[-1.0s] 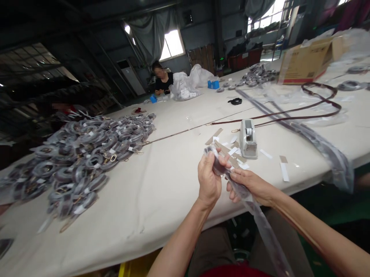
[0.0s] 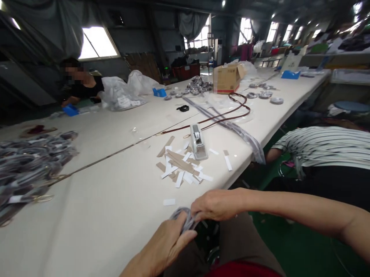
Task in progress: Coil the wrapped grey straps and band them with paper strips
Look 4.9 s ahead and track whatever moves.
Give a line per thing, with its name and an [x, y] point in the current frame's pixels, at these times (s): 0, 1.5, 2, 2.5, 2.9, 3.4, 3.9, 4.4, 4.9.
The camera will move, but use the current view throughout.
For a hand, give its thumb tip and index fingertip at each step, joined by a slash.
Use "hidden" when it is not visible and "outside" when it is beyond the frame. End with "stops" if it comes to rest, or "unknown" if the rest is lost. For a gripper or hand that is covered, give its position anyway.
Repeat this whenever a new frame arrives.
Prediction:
plastic-wrapped grey strap with gold clasp: [184, 219] [137, 201] [139, 208] [137, 214] [136, 213] [142, 212] [145, 212] [144, 213] [131, 215]
white and brown paper strip: hidden hidden hidden hidden hidden [179, 162] [175, 161] [178, 157] [168, 161]
left hand: [194, 230]/[189, 232] [135, 212]/[142, 198] unknown
right hand: [197, 222]/[196, 223] [143, 203]/[140, 202] [151, 215]/[149, 215] [150, 218]/[149, 220] [150, 215]/[146, 216] [194, 169]/[191, 169] [186, 167]/[192, 169] [185, 163]/[189, 163] [181, 166]/[187, 168]

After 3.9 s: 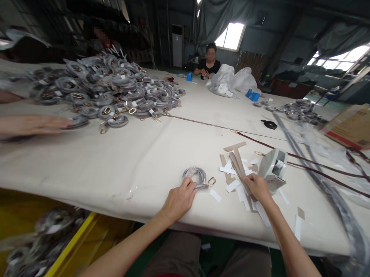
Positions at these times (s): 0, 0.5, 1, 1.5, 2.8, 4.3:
plastic-wrapped grey strap with gold clasp: [195, 178] [195, 178] [192, 172] [198, 170] [224, 192] [220, 213]
white and brown paper strip: [239, 164] [246, 163] [243, 162] [219, 195] [210, 170] [225, 242]
left hand: [195, 190]/[195, 188] [195, 190]/[196, 189] [192, 180]/[192, 181] [192, 172]/[191, 177] [220, 188]/[216, 194] [221, 207]/[224, 208]
right hand: [243, 177]/[246, 183] [248, 174]/[248, 176] [250, 176]/[250, 181] [232, 211]/[235, 226] [224, 206]/[228, 199] [235, 219]/[222, 211]

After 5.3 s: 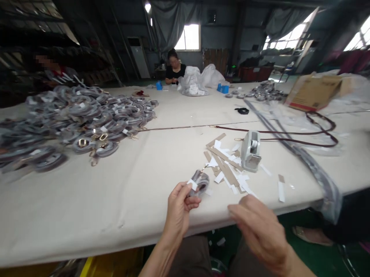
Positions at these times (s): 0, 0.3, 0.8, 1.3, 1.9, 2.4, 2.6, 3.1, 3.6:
plastic-wrapped grey strap with gold clasp: [199, 183] [199, 183] [202, 184] [205, 181] [214, 178] [211, 181] [210, 179] [213, 180] [216, 186]
white and brown paper strip: [193, 185] [194, 185] [198, 188] [200, 184] [211, 182] [208, 184] [207, 183] [208, 185] [212, 191]
piece of clear tape: hidden hidden hidden [251, 172] [218, 181] [211, 187] [210, 187] hidden hidden
left hand: [195, 184]/[192, 188] [196, 185]/[191, 187] [200, 187]/[194, 188] [202, 184]/[196, 185] [212, 181]/[210, 182] [207, 184]/[210, 187] [207, 182]/[208, 185] [208, 182]/[209, 185] [210, 188]/[212, 190]
right hand: [240, 211]/[230, 209] [280, 159]/[279, 157] [253, 149]/[258, 156] [252, 161]/[255, 168] [221, 182]/[224, 190] [211, 186]/[219, 195] [211, 188]/[215, 194] [212, 189]/[220, 187] [215, 190]/[224, 189]

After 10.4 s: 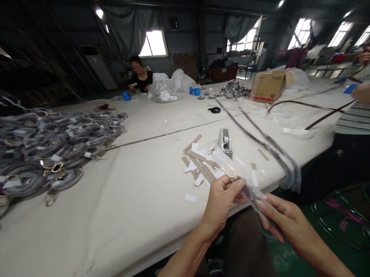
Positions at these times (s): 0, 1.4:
plastic-wrapped grey strap with gold clasp: [253, 196] [233, 181]
left hand: [245, 180]/[247, 183] [235, 175]/[238, 177]
right hand: [256, 202]/[260, 220] [244, 186]/[247, 201]

